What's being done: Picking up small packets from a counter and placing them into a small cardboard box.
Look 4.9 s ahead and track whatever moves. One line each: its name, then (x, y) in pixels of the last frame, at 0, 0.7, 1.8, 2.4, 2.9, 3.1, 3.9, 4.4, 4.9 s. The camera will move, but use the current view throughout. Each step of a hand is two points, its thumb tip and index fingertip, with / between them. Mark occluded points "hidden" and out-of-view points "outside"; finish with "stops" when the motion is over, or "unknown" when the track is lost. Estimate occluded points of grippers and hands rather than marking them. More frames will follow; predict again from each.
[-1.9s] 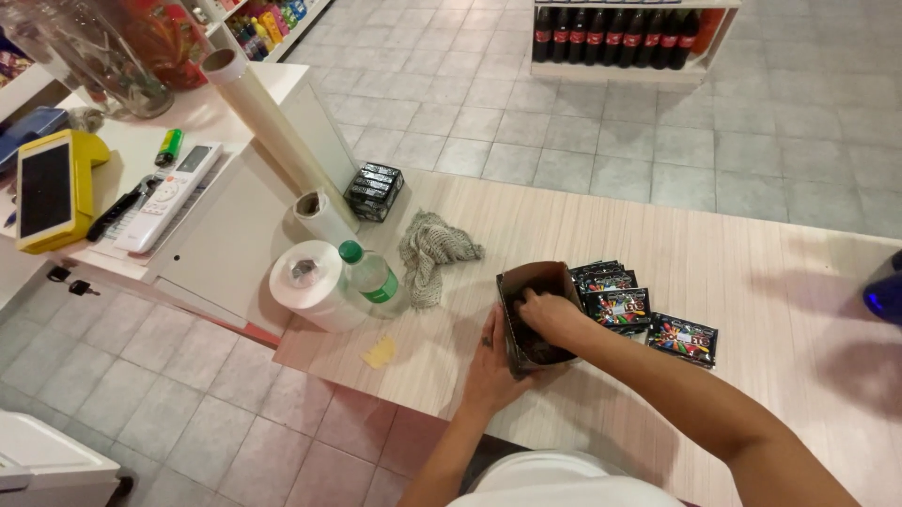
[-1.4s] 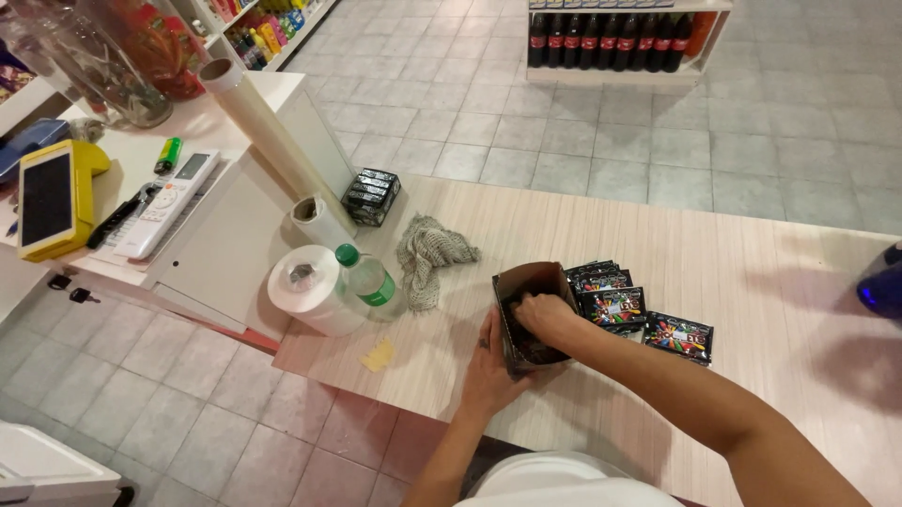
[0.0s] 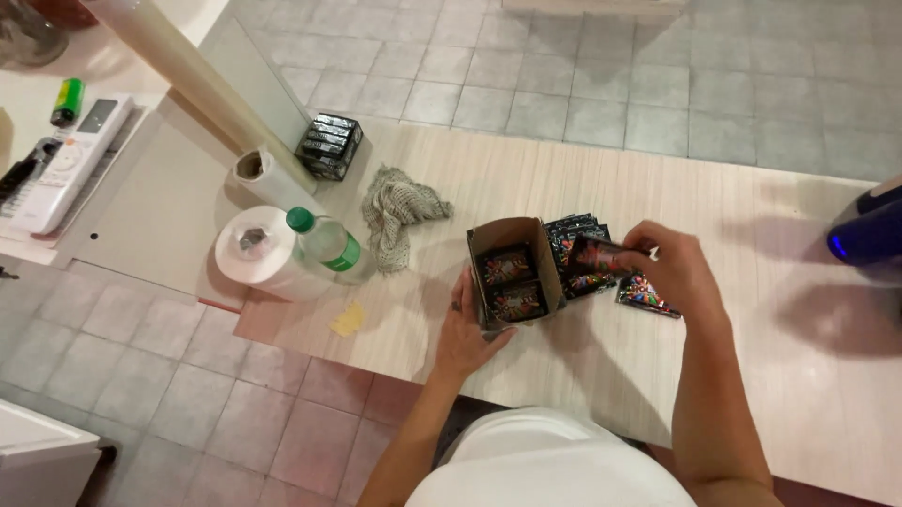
black colorful candy packet: (645, 293) (645, 293) (623, 276) hidden hidden hidden hidden hidden hidden
black colorful candy packet: (582, 239) (582, 239) (582, 239) (582, 239) (582, 239) (582, 239) (585, 242) (499, 255) hidden
left hand: (517, 329)/(467, 270) (517, 329)/(465, 273) (512, 328)/(463, 271) (516, 325)/(463, 269) (515, 322)/(466, 267) (517, 320)/(469, 267) (511, 323)/(464, 266) (489, 307)/(450, 261) (484, 313)/(458, 263)
right hand: (621, 263)/(627, 251) (518, 275)/(514, 279) (646, 273)/(639, 274) (508, 248)/(510, 256) (515, 277)/(510, 278) (522, 279)/(516, 282) (590, 242)/(592, 226) (510, 252)/(499, 243) (537, 224)/(536, 219)

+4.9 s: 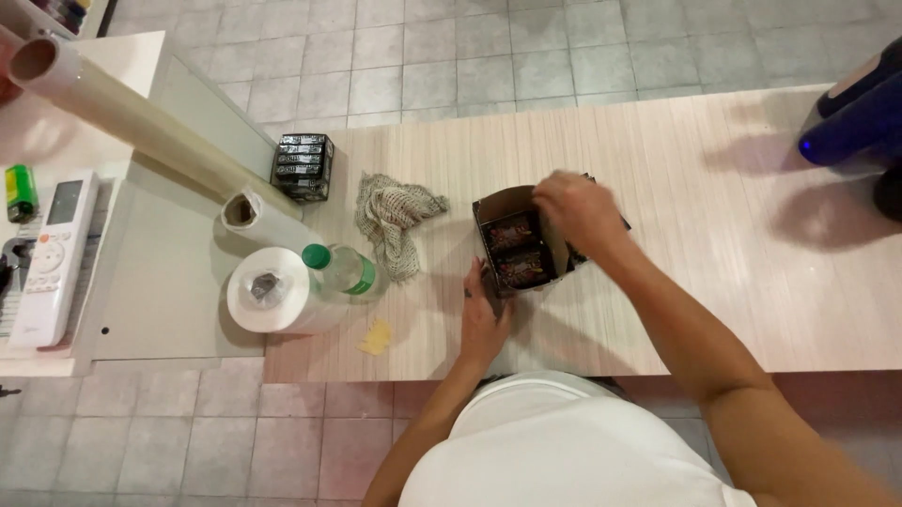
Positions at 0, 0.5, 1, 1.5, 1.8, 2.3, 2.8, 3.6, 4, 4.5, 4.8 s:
black colorful candy packet: hidden hidden (569, 197) (569, 197) (570, 200) (516, 242) hidden hidden hidden hidden hidden
black colorful candy packet: hidden hidden hidden hidden hidden (562, 189) (562, 189) (512, 220) hidden hidden hidden
right hand: (539, 201)/(536, 196) (597, 200)/(599, 191) (512, 214)/(512, 219) (551, 176)/(548, 167) (573, 214)/(566, 184) (520, 241)/(513, 234) (560, 181)/(559, 178) (522, 215)/(510, 213) (504, 218)/(505, 221) (581, 194)/(578, 189) (594, 247)/(585, 223)

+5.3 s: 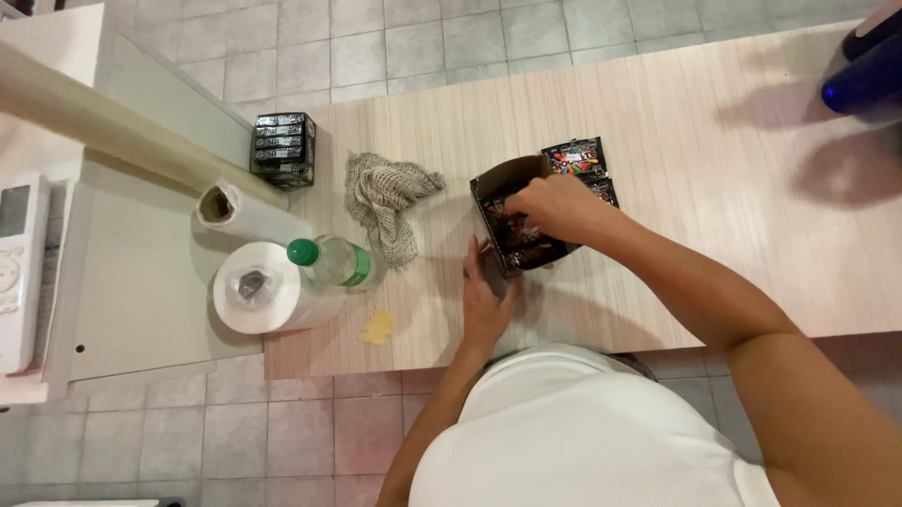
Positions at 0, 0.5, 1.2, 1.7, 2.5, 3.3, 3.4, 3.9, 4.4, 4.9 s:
black colorful candy packet: (599, 192) (599, 192) (576, 154) hidden hidden hidden hidden hidden hidden hidden
black colorful candy packet: (575, 158) (575, 158) (575, 158) (575, 158) (584, 116) hidden hidden hidden hidden hidden
black colorful candy packet: hidden hidden hidden hidden (569, 166) (569, 166) (569, 166) (561, 105) hidden hidden
right hand: (529, 224)/(514, 216) (562, 161)/(564, 155) (585, 152)/(578, 142) (506, 186)/(503, 189) (583, 118)/(588, 123) (513, 169)/(513, 167) (549, 130)/(548, 123) (563, 109)/(568, 107) (505, 191)/(495, 187) (486, 177)/(482, 179)

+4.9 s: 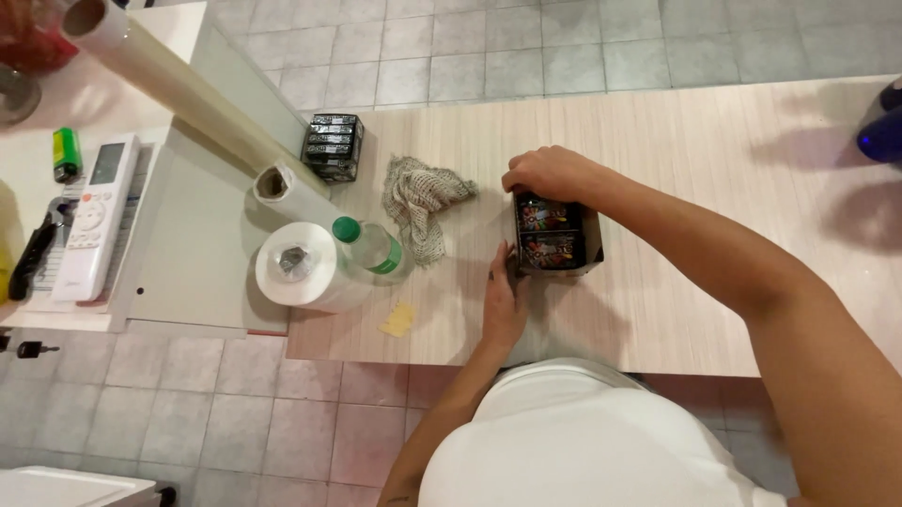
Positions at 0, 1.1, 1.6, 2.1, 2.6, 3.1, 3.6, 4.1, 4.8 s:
small open cardboard box: (555, 230) (532, 162) outside (113, 18) (105, 20) (116, 22) stops
small clear bottle with green cap: (371, 248) (371, 248) (371, 248) (371, 248) (371, 248) (371, 248) (416, 231) (867, 270) outside
left hand: (527, 276)/(502, 241) (520, 277)/(500, 246) (513, 270)/(507, 245) (507, 271)/(506, 250) (507, 271)/(509, 251) (507, 280)/(507, 281) (519, 278)/(519, 281) (525, 282)/(535, 271) (679, 283)/(684, 271)
right hand: (517, 190)/(513, 192) (561, 129)/(552, 104) outside outside outside (374, 282)/(357, 211) (405, 265)/(404, 212) (843, 261)/(898, 258) outside

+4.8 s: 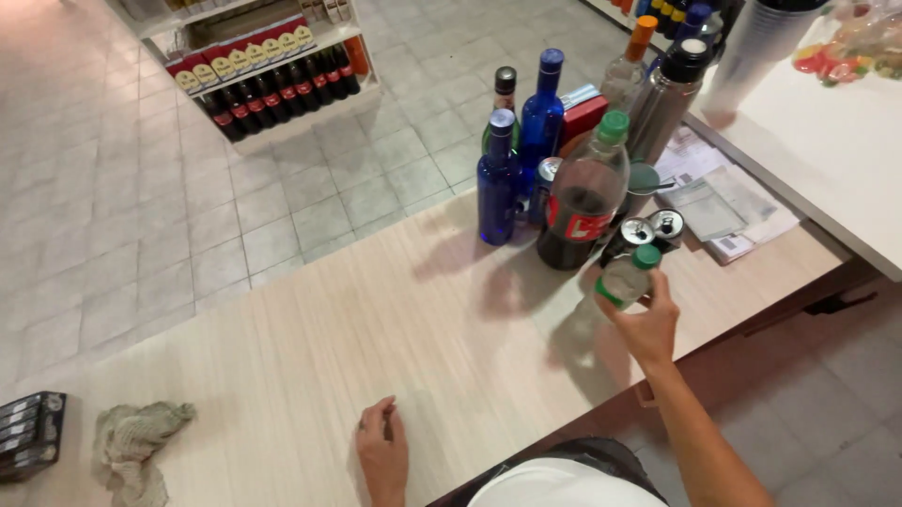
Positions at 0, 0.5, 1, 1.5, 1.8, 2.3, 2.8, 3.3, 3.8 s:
open black drink can: (629, 239) (629, 239) (633, 236) (765, 273) (487, 417) outside outside hidden hidden
open black drink can: (662, 231) (662, 231) (664, 227) (828, 259) (495, 368) outside outside hidden hidden
left hand: (393, 414)/(393, 400) (458, 404)/(460, 394) (453, 414)/(455, 404) (455, 423)/(459, 410) (438, 456)/(434, 438) outside outside unknown
right hand: (597, 295)/(632, 267) (631, 313)/(648, 290) (616, 249)/(636, 254) (722, 268)/(818, 251) (475, 429)/(475, 381) outside outside unknown

